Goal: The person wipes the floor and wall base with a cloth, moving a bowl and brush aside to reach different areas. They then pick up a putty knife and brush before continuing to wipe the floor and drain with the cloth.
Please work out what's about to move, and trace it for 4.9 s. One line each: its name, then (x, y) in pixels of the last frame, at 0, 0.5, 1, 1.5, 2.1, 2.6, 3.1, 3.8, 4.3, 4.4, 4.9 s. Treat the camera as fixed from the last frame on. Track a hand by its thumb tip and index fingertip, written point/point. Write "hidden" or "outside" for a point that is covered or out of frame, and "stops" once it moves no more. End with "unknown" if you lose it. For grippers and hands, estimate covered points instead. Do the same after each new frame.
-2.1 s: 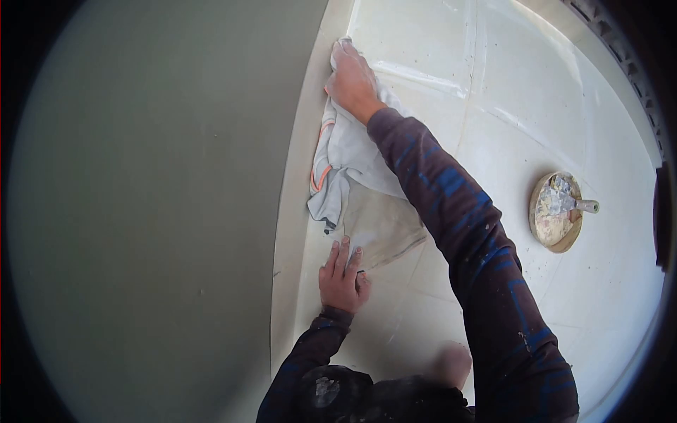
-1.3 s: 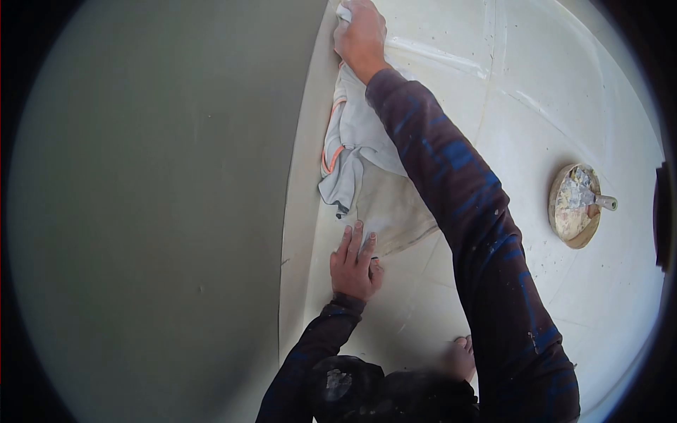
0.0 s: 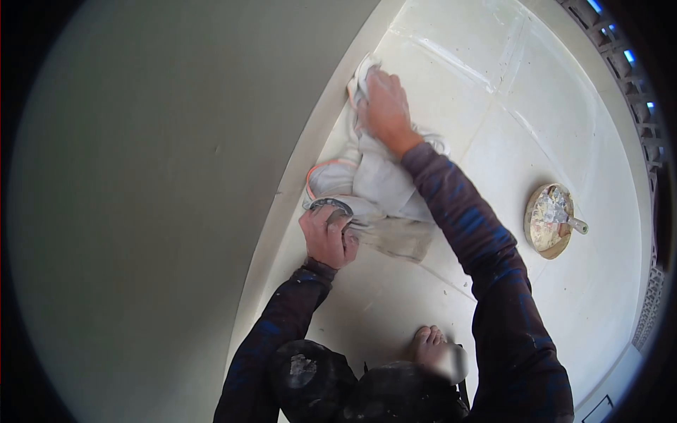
white cloth with orange trim: (379, 188) (363, 317) (363, 289) (360, 290) (356, 342) (350, 353) (328, 346) (322, 315) (345, 308) (341, 298) (345, 301)
left hand: (348, 228)/(347, 212) (318, 349)/(308, 343) (294, 368)/(285, 363) (287, 367)/(281, 362) (289, 361)/(286, 352) (287, 362)/(285, 354) (282, 363)/(276, 357) (287, 364)/(282, 359) (285, 361)/(279, 356) (285, 362)/(279, 356) (285, 356)/(278, 349)
right hand: (366, 96)/(369, 75) (342, 256)/(334, 230) (326, 183)/(322, 159) (340, 172)/(334, 150) (316, 260)/(313, 244) (282, 286)/(281, 278) (279, 257)/(280, 245) (296, 217)/(297, 207) (327, 221)/(319, 210) (328, 203)/(324, 198) (338, 208)/(334, 204)

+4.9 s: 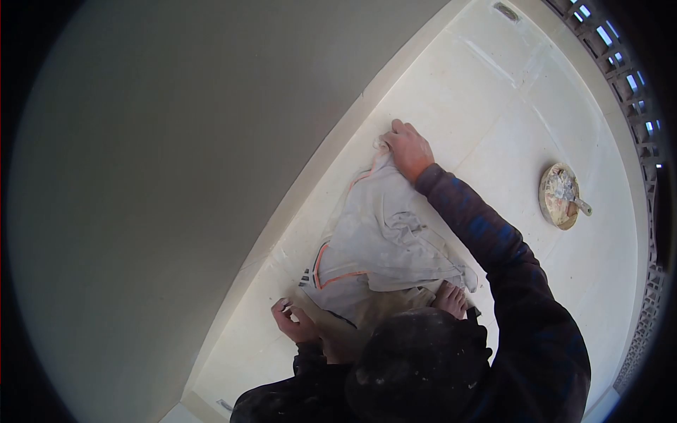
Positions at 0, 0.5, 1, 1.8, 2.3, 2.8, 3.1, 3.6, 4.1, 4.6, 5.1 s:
white cloth with orange trim: (379, 241) (379, 236) (369, 271) (361, 269) (356, 264) (342, 279) (332, 292) (327, 275) (342, 268) (353, 243) (360, 243)
left hand: (293, 307)/(288, 297) (289, 311)/(283, 301) (289, 312)/(284, 304) (287, 317)/(282, 311) (285, 320)/(279, 315) (287, 320)/(282, 315) (287, 317)/(282, 311) (289, 320)/(283, 313) (289, 313)/(284, 306) (284, 320)/(278, 314) (287, 314)/(283, 308)
right hand: (391, 142)/(386, 141) (393, 139)/(388, 133) (352, 178)/(344, 167) (347, 184)/(341, 170) (338, 195)/(335, 181) (324, 200)/(328, 184) (303, 226)/(305, 211) (318, 206)/(324, 184) (338, 191)/(338, 174) (361, 153)/(362, 141) (369, 148)/(362, 139)

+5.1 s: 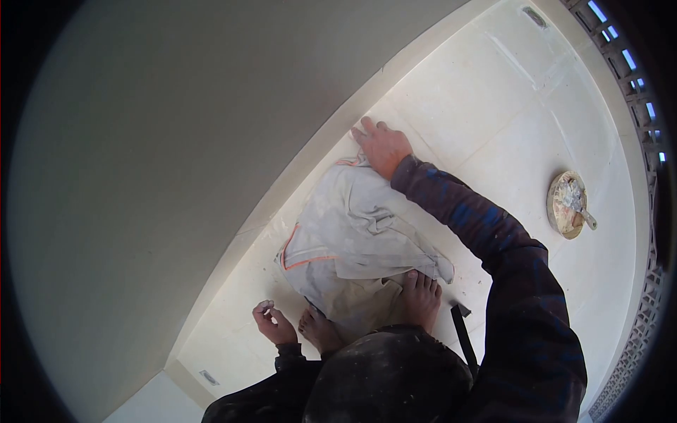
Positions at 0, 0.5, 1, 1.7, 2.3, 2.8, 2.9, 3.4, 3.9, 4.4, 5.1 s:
white cloth with orange trim: (354, 235) (356, 234) (355, 226) (334, 245) (328, 306) (366, 300) (367, 300) (380, 283) (381, 285) (391, 277) (341, 343)
left hand: (271, 307)/(267, 300) (272, 309)/(267, 302) (268, 325)/(263, 318) (256, 317)/(252, 312) (300, 307)/(294, 287) (347, 307)/(352, 283) (344, 302)/(349, 281) (325, 294)/(327, 278) (312, 294)/(312, 280) (301, 297)/(301, 284) (294, 296)/(292, 283)
right hand: (372, 132)/(365, 121) (359, 143)/(364, 139) (372, 106)/(378, 103) (336, 148)/(340, 149) (327, 256)/(332, 253) (402, 225)/(408, 226) (397, 235)/(403, 234) (427, 207)/(433, 211) (422, 204)/(431, 206) (445, 176)/(450, 183) (338, 299)/(340, 296)

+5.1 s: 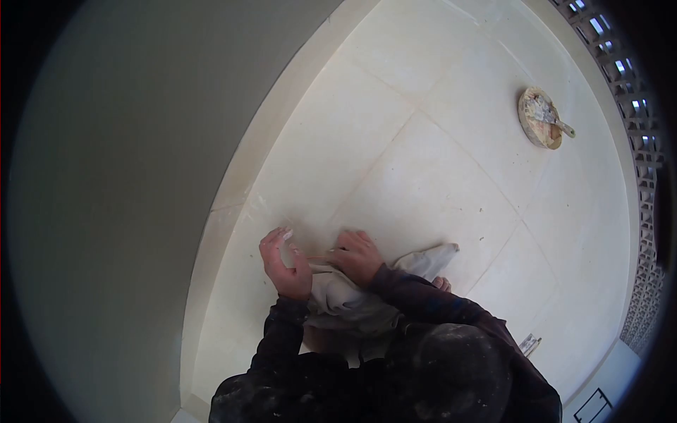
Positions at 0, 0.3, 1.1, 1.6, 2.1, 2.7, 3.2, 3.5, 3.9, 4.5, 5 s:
white cloth with orange trim: (354, 296) (386, 240) (333, 295) (333, 279) (319, 282) (324, 282) (314, 277) (317, 278) (307, 269) (316, 275) (319, 258)
left hand: (292, 246)/(288, 231) (302, 268)/(301, 256) (258, 282)/(255, 272) (247, 282)/(242, 271) (241, 285)/(235, 274) (245, 287)/(242, 276) (237, 290)/(232, 279) (235, 292)/(230, 281) (240, 292)/(234, 282) (243, 299)/(235, 290) (242, 300)/(236, 291)
right hand: (340, 248)/(341, 245) (433, 126)/(440, 124) (296, 244)/(285, 225) (273, 214)/(264, 192) (273, 230)/(265, 210) (261, 214)/(258, 198) (262, 213)/(258, 196) (266, 214)/(260, 197) (257, 198)/(256, 187) (257, 174)/(259, 172) (259, 173)/(263, 171)

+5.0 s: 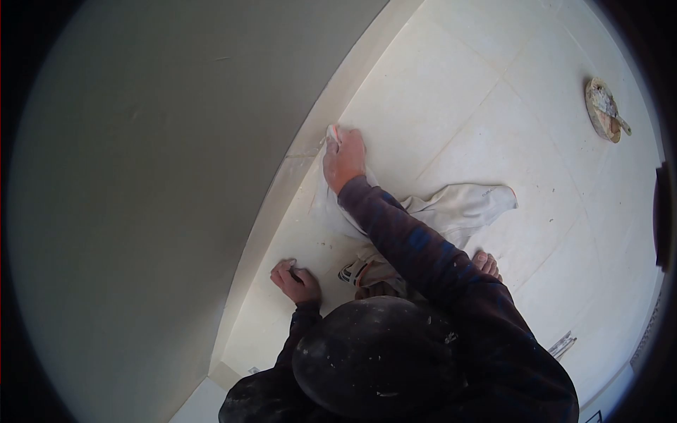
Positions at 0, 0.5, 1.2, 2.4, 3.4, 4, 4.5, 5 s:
white cloth with orange trim: (397, 224) (379, 217) (402, 217) (397, 216) stops
right hand: (335, 124)/(338, 123) (347, 107)/(347, 112) (326, 134)/(334, 129) (317, 142)/(335, 139) (301, 148)/(314, 144) (292, 167)/(302, 163) (299, 167)/(308, 163) (300, 163)/(315, 162)

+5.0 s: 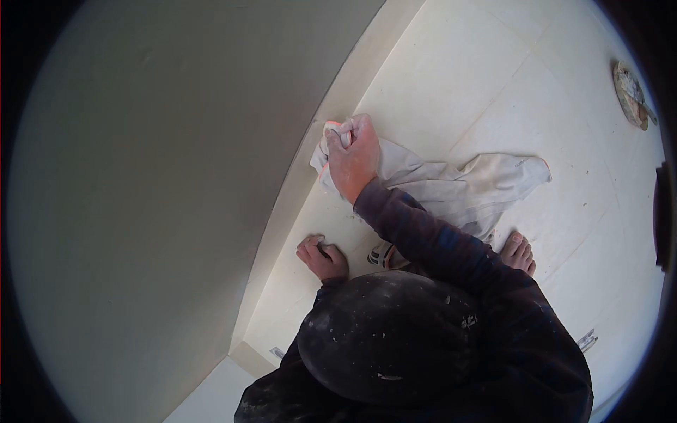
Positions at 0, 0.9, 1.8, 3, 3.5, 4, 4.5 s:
right hand: (331, 130)/(347, 129) (315, 141)/(331, 131) (322, 123)/(337, 115) (347, 120)/(358, 119) (351, 122)/(360, 120) (347, 123)/(357, 117) (350, 120)/(364, 115)

